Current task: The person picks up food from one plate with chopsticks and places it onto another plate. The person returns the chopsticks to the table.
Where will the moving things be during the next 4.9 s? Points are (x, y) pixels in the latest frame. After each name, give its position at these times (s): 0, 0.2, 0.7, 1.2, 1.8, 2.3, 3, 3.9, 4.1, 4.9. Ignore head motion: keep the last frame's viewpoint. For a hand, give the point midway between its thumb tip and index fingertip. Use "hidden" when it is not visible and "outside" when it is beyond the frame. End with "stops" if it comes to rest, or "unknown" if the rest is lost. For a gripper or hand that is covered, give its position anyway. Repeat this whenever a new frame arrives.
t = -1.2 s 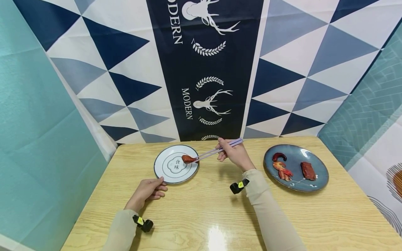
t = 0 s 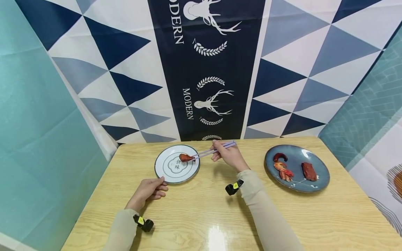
pair of lavender chopsticks: (213, 151) (212, 151) (211, 150) (210, 150) (209, 151) (210, 150) (218, 149) (230, 154) (237, 153) (270, 149)
right hand: (219, 145) (218, 145) (217, 145) (215, 145) (214, 145) (216, 144) (226, 141) (236, 147) (243, 145) (277, 142)

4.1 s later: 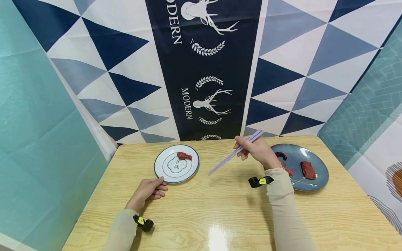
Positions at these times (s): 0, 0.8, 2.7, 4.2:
pair of lavender chopsticks: (236, 152) (269, 148) (329, 160) (327, 166)
right hand: (242, 144) (275, 141) (333, 155) (334, 160)

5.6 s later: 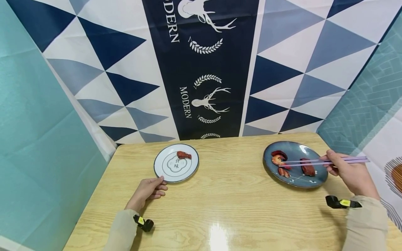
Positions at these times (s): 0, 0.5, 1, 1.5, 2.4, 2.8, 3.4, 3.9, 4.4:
pair of lavender chopsticks: (323, 162) (323, 162) (321, 161) (326, 159) (335, 153) (338, 153) (338, 151) (338, 149) (335, 149)
orange shrimp with red tail: (278, 161) (278, 161) (278, 161) (279, 158) (285, 156) (287, 155) (285, 156) (284, 153) (282, 152)
right hand: (330, 157) (328, 160) (329, 156) (334, 151) (344, 144) (346, 145) (347, 144) (347, 141) (344, 140)

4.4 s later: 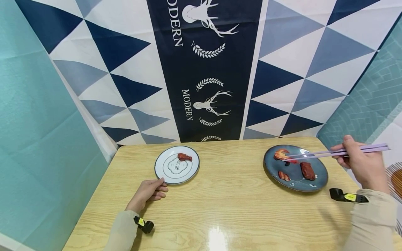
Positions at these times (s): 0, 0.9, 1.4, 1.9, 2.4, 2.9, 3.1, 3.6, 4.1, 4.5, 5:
pair of lavender chopsticks: (335, 153) (330, 154) (321, 154) (313, 153) (305, 152) (300, 150) (298, 150) (293, 149) (292, 149) (291, 148) (287, 148)
orange shrimp with red tail: (282, 155) (279, 156) (272, 156) (266, 158) (260, 158) (256, 157) (254, 156) (250, 156) (250, 155) stops
right hand: (344, 144) (337, 145) (328, 146) (320, 145) (314, 144) (307, 143) (305, 142) (302, 141) (300, 141) (299, 140) (296, 140)

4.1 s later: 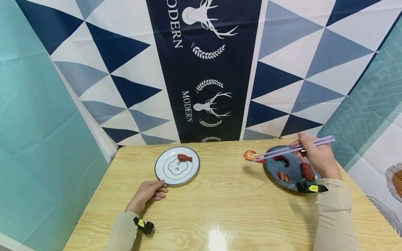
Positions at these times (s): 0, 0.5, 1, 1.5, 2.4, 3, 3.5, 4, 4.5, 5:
pair of lavender chopsticks: (293, 149) (292, 148) (288, 149) (284, 148) (278, 147) (275, 147) (272, 146) (269, 146) (264, 146) (261, 146)
orange shrimp with red tail: (251, 156) (250, 156) (248, 156) (244, 156) (239, 156) (237, 155) (235, 154) (232, 154) (228, 156) (225, 156)
right hand: (301, 141) (300, 140) (297, 140) (292, 139) (285, 139) (284, 138) (281, 138) (278, 137) (273, 137) (269, 137)

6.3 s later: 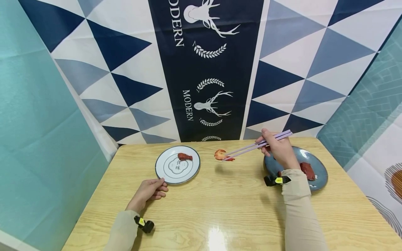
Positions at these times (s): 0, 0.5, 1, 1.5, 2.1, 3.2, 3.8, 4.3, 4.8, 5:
pair of lavender chopsticks: (258, 146) (253, 147) (251, 146) (249, 146) (246, 146) (242, 147) (241, 147) (240, 147) (237, 145) (237, 144)
orange shrimp with red tail: (221, 155) (218, 157) (216, 157) (213, 157) (212, 157) (209, 157) (208, 156) (207, 156) stops
right hand: (266, 137) (262, 138) (259, 137) (257, 137) (255, 138) (251, 138) (250, 138) (249, 137) (246, 136) (245, 136)

